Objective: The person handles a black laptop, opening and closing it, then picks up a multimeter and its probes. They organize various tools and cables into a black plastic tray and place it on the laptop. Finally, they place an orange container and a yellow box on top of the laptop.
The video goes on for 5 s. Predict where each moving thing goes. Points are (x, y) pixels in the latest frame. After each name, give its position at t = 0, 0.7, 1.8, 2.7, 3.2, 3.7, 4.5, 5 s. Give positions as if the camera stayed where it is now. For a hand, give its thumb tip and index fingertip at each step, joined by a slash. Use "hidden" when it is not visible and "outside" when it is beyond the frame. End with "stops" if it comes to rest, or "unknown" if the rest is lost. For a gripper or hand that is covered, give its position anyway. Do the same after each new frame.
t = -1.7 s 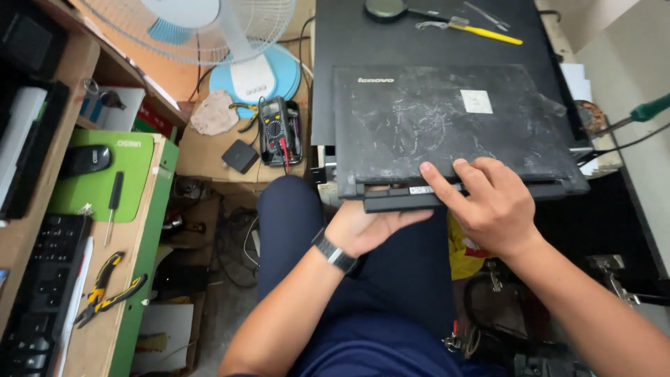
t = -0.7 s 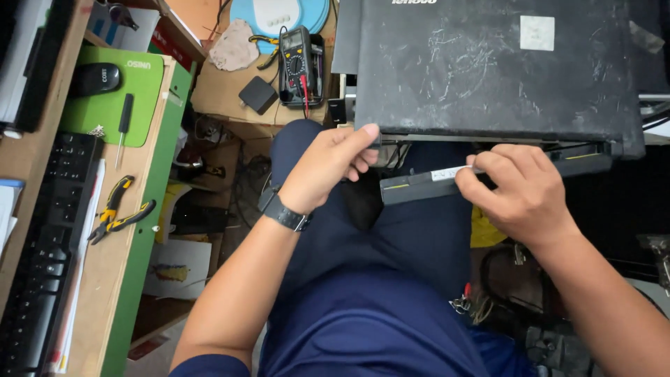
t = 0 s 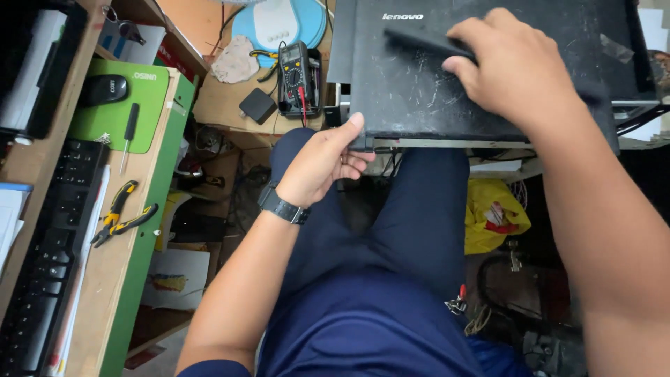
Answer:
black Lenovo laptop: (476, 73) (525, 60) (507, 51) (523, 38) (514, 36) (535, 31) outside outside
long black laptop battery: (476, 59) (476, 12) (490, 112) (520, 62) (529, 64) (536, 51) (530, 5) outside
left hand: (362, 119)/(369, 143) (389, 41)/(397, 91) (367, 59)/(377, 101) (395, 83)/(390, 53) (394, 77)/(391, 57) (400, 73)/(396, 38) (412, 1)/outside (407, 15)/outside
right hand: (450, 61)/(455, 36) (464, 18)/outside (443, 105)/(475, 61) (467, 54)/(483, 35) (471, 55)/(482, 42) (464, 51)/(491, 30) outside outside

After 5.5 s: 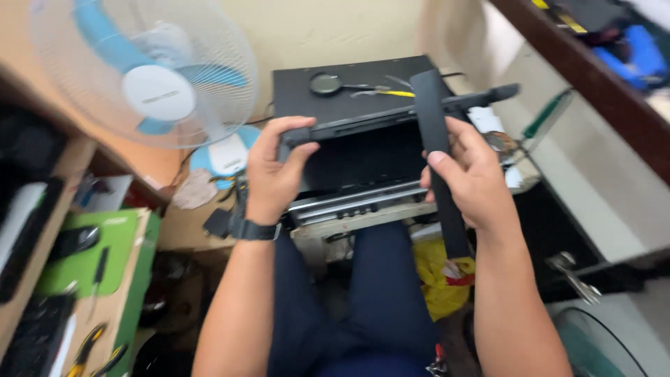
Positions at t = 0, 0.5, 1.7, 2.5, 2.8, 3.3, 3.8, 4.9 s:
black Lenovo laptop: (398, 115) (396, 116) (369, 101) (357, 83) (356, 83) (353, 79) (359, 79) (361, 78)
long black laptop battery: (441, 162) (568, 72) (521, 19) (357, 5) (362, 10) (360, 9) (362, 16) (357, 14)
left hand: (316, 141)/(308, 123) (315, 139)/(304, 123) (291, 99)/(268, 69) (293, 66)/(265, 28) (291, 64)/(265, 23) (285, 36)/(269, 4) (278, 31)/(271, 11) (281, 34)/(271, 14)
right hand: (442, 148)/(441, 119) (510, 104)/(541, 71) (489, 26)/outside (321, 17)/outside (327, 22)/(306, 1) (329, 22)/(310, 1) (450, 1)/outside (451, 4)/outside

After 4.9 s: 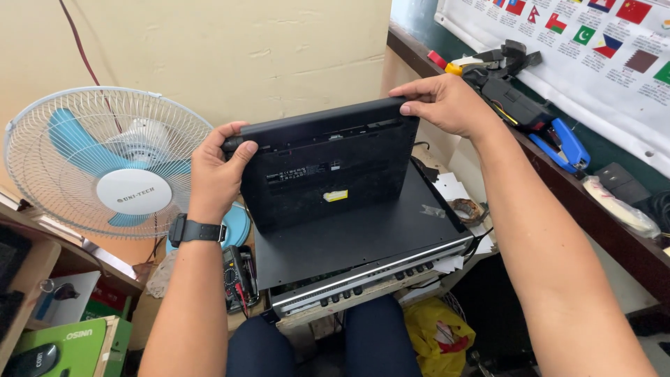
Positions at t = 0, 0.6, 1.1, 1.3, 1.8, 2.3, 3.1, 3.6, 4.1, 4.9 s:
black Lenovo laptop: (331, 174) (329, 175) (324, 176) (326, 175) (333, 173) (332, 173) (356, 231) (353, 243) (337, 225) (327, 227)
long black laptop battery: (322, 121) (323, 127) (316, 128) (316, 126) (326, 126) (326, 129) (362, 229) (366, 283) (346, 262) (337, 270)
left hand: (254, 141)/(244, 124) (258, 152)/(243, 126) (235, 120)/(236, 132) (236, 124)/(242, 146) (249, 124)/(246, 137) (240, 130)/(245, 144) (235, 234)/(265, 225) (260, 277)/(241, 248) (252, 253)/(237, 225) (242, 247)/(241, 233)
right hand: (403, 111)/(392, 91) (402, 120)/(392, 100) (385, 97)/(390, 87) (391, 92)/(399, 86) (396, 94)/(408, 89) (397, 94)/(412, 92) (437, 206)/(432, 184) (458, 266)/(449, 228) (421, 222)/(419, 206) (392, 233)/(400, 213)

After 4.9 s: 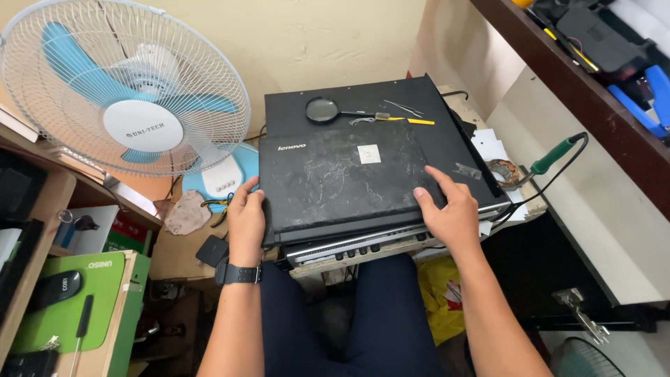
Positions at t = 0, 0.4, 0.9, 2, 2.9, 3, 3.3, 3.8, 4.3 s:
yellow-handled brush: (406, 119) (406, 119) (406, 119) (406, 119) (398, 119) (412, 118) (426, 92) (376, 87) (209, 179)
metal tweezers: (403, 108) (403, 108) (403, 108) (403, 108) (412, 110) (421, 109) (440, 92) hidden hidden
small coil of solder wire: (362, 120) (362, 120) (362, 120) (362, 120) (362, 120) (374, 121) (378, 119) (335, 114) (177, 224)
left hand: (255, 193)/(255, 177) (254, 194)/(253, 184) (257, 209)/(264, 191) (295, 226)/(293, 201) (350, 117)/(350, 122) (356, 116)/(356, 122) (357, 115)/(356, 122) (318, 120)/(319, 122) (192, 223)/(172, 202)
right hand: (418, 190)/(428, 169) (422, 190)/(432, 172) (409, 172)/(406, 178) (420, 118)/(414, 113) (413, 119)/(415, 116) (424, 119)/(427, 113) (434, 105)/(431, 100) (352, 104)/(356, 101) (198, 205)/(200, 204)

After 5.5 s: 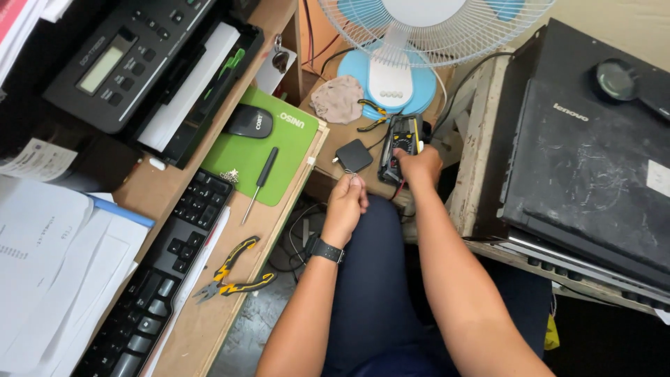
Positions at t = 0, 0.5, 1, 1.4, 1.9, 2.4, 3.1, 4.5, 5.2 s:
yellow-handled brush: (416, 138) (414, 151) outside outside (408, 182) (405, 157) (399, 150) (399, 158) (394, 152)
gray multimeter with probe leads: (402, 145) (412, 132) (620, 157) (643, 174) stops
black plastic tool tray: (389, 168) (389, 168) (389, 168) (389, 168) (389, 168) (389, 168) (389, 168) (389, 168) (397, 149)
black power adapter: (354, 156) (354, 156) (354, 156) (354, 156) (354, 156) (354, 156) (354, 156) (351, 157) (340, 154)
left hand: (357, 178)/(366, 185) (363, 162)/(373, 169) (407, 167)/(416, 163) (395, 163)/(394, 160) (394, 146)/(388, 146) (400, 129)/(397, 130) (410, 111)/(414, 110) (363, 168)/(367, 163) (379, 141)/(369, 129)
right hand: (396, 153)/(415, 151) (402, 160)/(433, 148) (647, 166)/(657, 164) outside (406, 199)/(399, 193) (407, 164)/(410, 155) (410, 154)/(414, 140) (356, 189)/(359, 183) (404, 174)/(412, 174)

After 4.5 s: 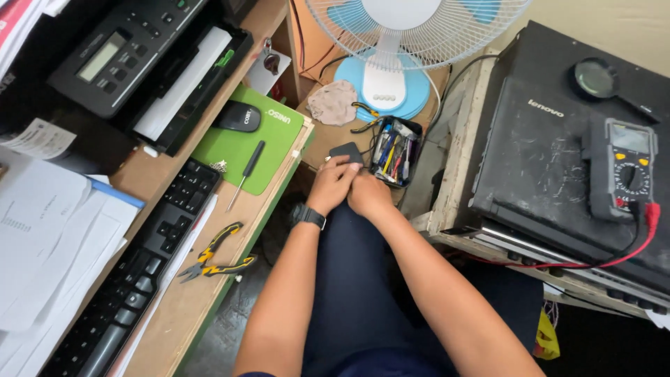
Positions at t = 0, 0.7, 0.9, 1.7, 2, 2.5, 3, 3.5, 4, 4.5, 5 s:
yellow-handled brush: (390, 155) (389, 152) (391, 156) (336, 250) (250, 309) (187, 344) (242, 319) (380, 266) (571, 166) (587, 184) (597, 187)
gray multimeter with probe leads: (626, 170) (626, 170) (626, 170) (626, 170) (626, 170) (626, 170) (626, 170) (626, 170) (633, 159) outside outside
black plastic tool tray: (395, 152) (394, 149) (395, 151) (333, 218) (245, 271) (177, 308) (232, 287) (384, 238) (592, 144) (604, 163) (613, 166)
black-handled screwdriver: (246, 173) (246, 173) (246, 173) (246, 173) (245, 173) (243, 175) (249, 252) hidden hidden hidden hidden
left hand: (355, 165)/(360, 160) (372, 139)/(364, 129) (362, 126)/(359, 128) (312, 216)/(311, 192) (215, 272)/(238, 243) (119, 314)/(172, 272) (182, 286)/(227, 253) (350, 224)/(370, 208) (558, 121)/(538, 81) (562, 142)/(547, 121) (377, 95)/(376, 107)
right hand: (348, 184)/(353, 180) (400, 173)/(409, 174) (400, 180)/(410, 176) (384, 250)/(380, 218) (314, 188)/(303, 181) (255, 166)/(244, 164) (270, 269)/(264, 248) (467, 244)/(460, 230) (601, 188)/(640, 154) (647, 200)/outside outside

